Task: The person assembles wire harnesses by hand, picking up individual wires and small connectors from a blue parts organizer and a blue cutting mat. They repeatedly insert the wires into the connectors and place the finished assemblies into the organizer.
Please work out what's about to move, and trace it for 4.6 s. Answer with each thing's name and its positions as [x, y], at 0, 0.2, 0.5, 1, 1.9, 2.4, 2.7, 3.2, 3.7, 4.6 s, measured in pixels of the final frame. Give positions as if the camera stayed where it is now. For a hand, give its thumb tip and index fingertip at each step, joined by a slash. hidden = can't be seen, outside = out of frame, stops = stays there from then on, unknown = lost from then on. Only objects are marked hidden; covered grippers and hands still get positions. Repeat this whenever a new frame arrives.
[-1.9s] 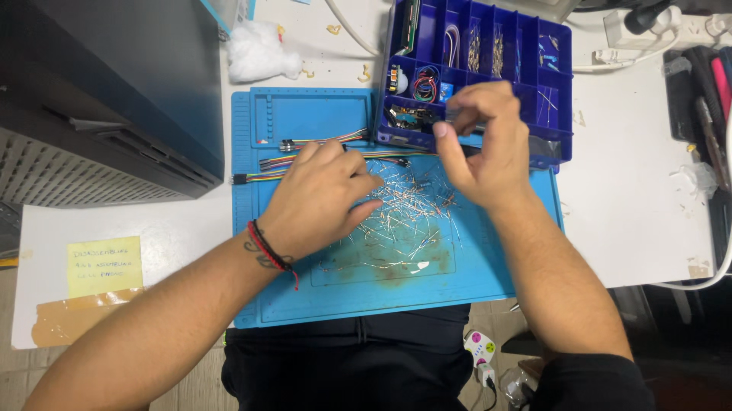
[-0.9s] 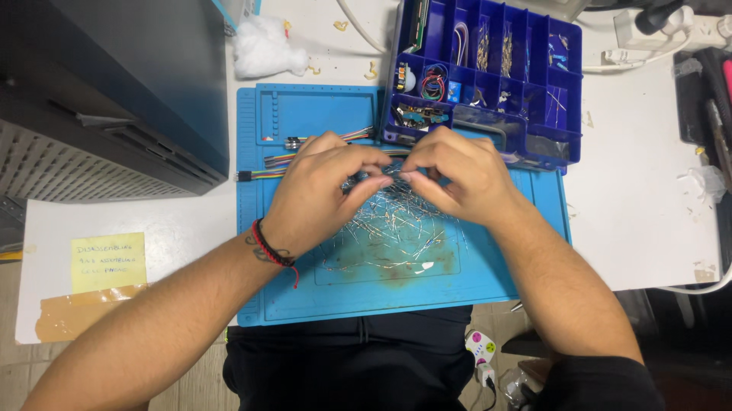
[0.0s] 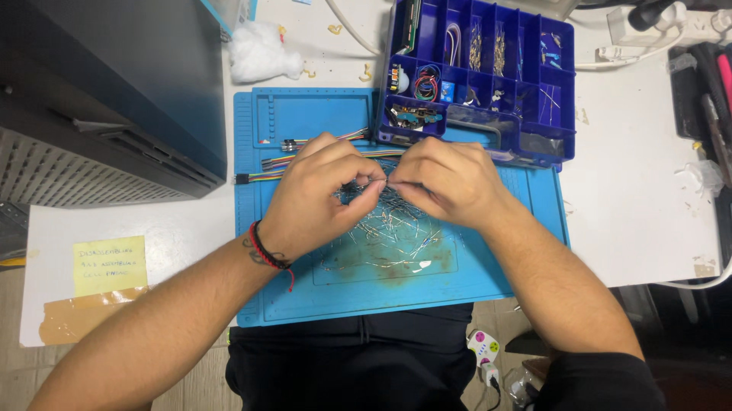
small wire-lead resistor: [387, 183] [387, 185] [388, 182] [388, 181] [392, 177] [389, 175] [389, 178] [517, 43] hidden hidden
right hand: [390, 179]/[392, 177] [391, 183]/[391, 180] [393, 181]/[393, 178] [393, 178]/[400, 178] [395, 175]/[400, 174] [389, 176]/[393, 171] [395, 174]/[393, 171] [527, 59]/[525, 44] [452, 105]/[460, 88] [393, 168]/[394, 169]

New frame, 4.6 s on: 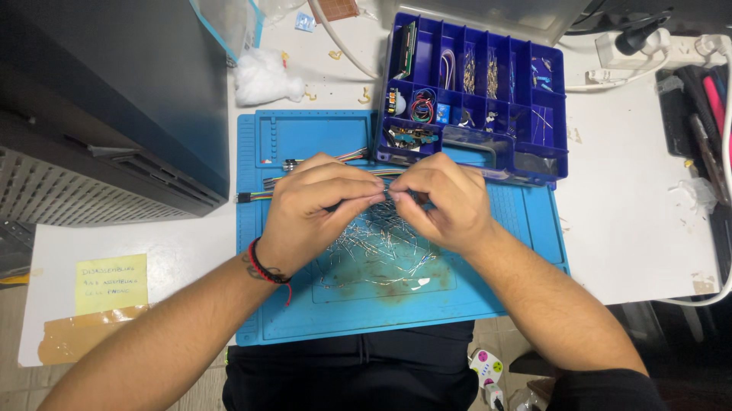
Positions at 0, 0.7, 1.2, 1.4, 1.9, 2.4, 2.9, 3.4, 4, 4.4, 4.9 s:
small wire-lead resistor: [388, 191] [386, 189] [384, 188] [385, 190] [385, 195] [400, 175] [385, 194] [452, 141] [512, 69] hidden hidden
left hand: [379, 191]/[386, 191] [376, 191]/[384, 190] [374, 191]/[379, 186] [374, 190]/[380, 187] [374, 198]/[381, 194] [370, 191]/[379, 186] [375, 197]/[380, 194] [373, 188]/[375, 163] [378, 197]/[378, 184] [379, 197]/[377, 187] [341, 199]/[359, 191]
right hand: [391, 188]/[392, 188] [391, 188]/[396, 187] [388, 186]/[394, 183] [391, 189]/[390, 185] [390, 184]/[388, 190] [417, 171]/[412, 175] [388, 191]/[386, 191] [460, 129]/[461, 141] [516, 75]/[523, 58] [551, 81]/[545, 57] [518, 90]/[527, 50]

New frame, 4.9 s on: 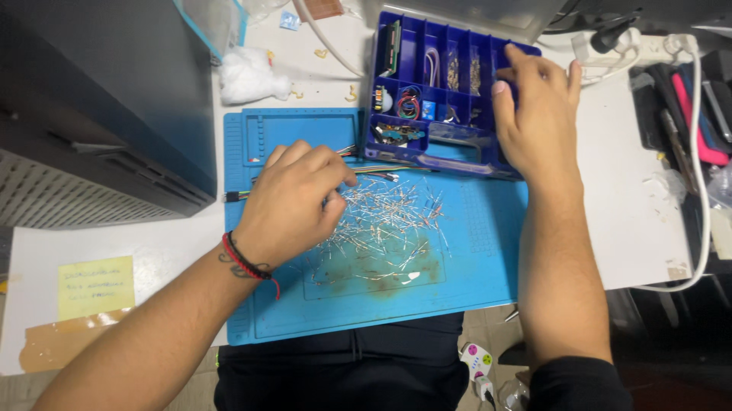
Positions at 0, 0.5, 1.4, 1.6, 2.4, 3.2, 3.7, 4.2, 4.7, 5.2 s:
small wire-lead resistor: hidden hidden [376, 182] [377, 177] [379, 191] [377, 193] [379, 199] [383, 201] [381, 194] [379, 193]
left hand: [331, 196]/[348, 187] [323, 203]/[331, 201] [365, 185]/[376, 179] [365, 188]/[376, 171] [370, 193]/[380, 187] [372, 194]/[381, 184] [372, 199]/[381, 196] [374, 202]/[384, 202] [370, 193]/[377, 191] [367, 190]/[371, 187]
right hand: [500, 86]/[507, 48] [398, 180]/[385, 167] [373, 187]/[378, 182] [379, 181]/[383, 179] [375, 189]/[379, 189] [378, 191]/[379, 193] [381, 198]/[383, 199] [379, 199]/[384, 199] [383, 193]/[385, 190] [382, 190]/[387, 191]

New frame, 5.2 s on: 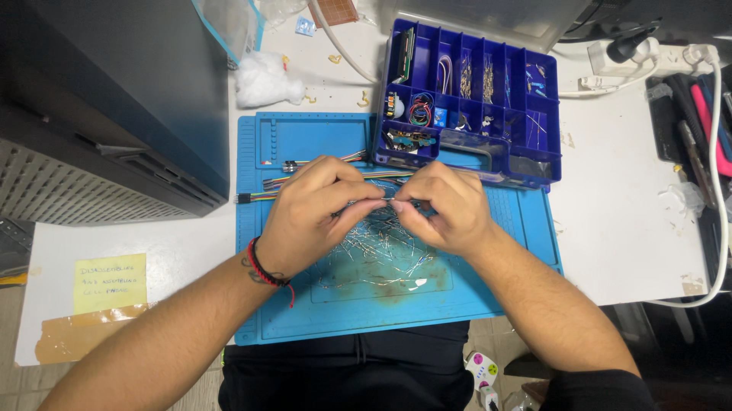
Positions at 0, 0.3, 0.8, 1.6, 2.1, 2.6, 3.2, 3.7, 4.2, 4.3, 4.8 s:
small wire-lead resistor: [389, 200] [386, 200] [388, 201] [385, 200] [385, 199] [387, 196] [500, 82] hidden hidden hidden hidden
left hand: [377, 197]/[381, 194] [374, 196]/[377, 199] [383, 201]/[387, 196] [376, 200]/[382, 195] [372, 199]/[377, 195] [371, 194]/[373, 193] [375, 193]/[369, 177] [366, 202]/[365, 190] [360, 215]/[361, 199] [360, 214]/[362, 203] [369, 201]/[368, 200]
right hand: [392, 197]/[397, 197] [388, 200]/[392, 199] [390, 196]/[390, 196] [388, 197]/[390, 199] [390, 192]/[394, 193] [397, 188]/[397, 194] [505, 86]/[506, 86] [512, 86]/[517, 57] [446, 135]/[441, 115] [431, 151]/[426, 134] [384, 203]/[382, 184]

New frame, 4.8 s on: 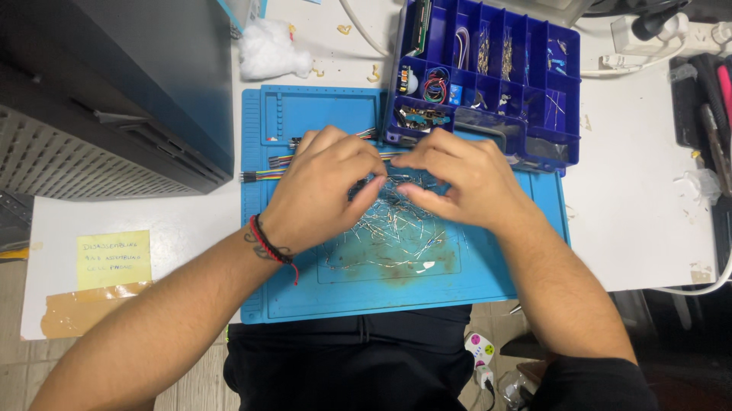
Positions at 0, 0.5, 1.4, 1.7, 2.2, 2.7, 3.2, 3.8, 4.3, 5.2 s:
left hand: [380, 180]/[379, 179] [390, 191]/[393, 170] [389, 179]/[395, 177] [391, 183]/[395, 181] [395, 187]/[399, 177] [390, 181]/[394, 170] [389, 186]/[393, 177] [389, 175]/[399, 168] [383, 172]/[391, 165] [385, 171]/[390, 162]
right hand: [397, 182]/[395, 162] [402, 170]/[403, 167] [406, 177]/[406, 178] [402, 178]/[405, 179] [402, 175]/[400, 179] [397, 178]/[401, 169] [406, 169]/[404, 168] [403, 170]/[404, 170] [406, 165]/[404, 169] [413, 168]/[412, 171]

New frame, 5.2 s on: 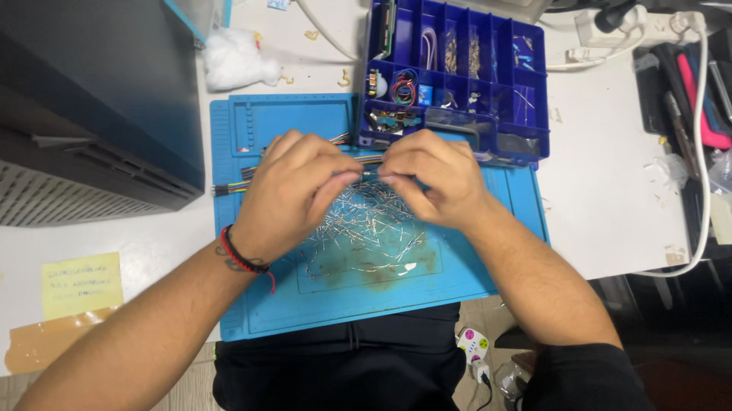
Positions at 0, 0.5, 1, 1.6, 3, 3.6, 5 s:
small wire-lead resistor: [369, 174] [498, 49] hidden hidden hidden hidden hidden
left hand: [353, 176]/[358, 167] [358, 185]/[354, 176] [360, 189]/[357, 186] [366, 204]/[355, 177] [340, 181]/[341, 171] [343, 179]/[335, 180] [325, 159]/[341, 134]
right hand: [380, 172]/[380, 174] [501, 52]/[501, 44] [487, 79]/[482, 22] [402, 150]/[393, 144] [370, 183]/[369, 180] [361, 183]/[366, 180] [373, 164]/[373, 163]

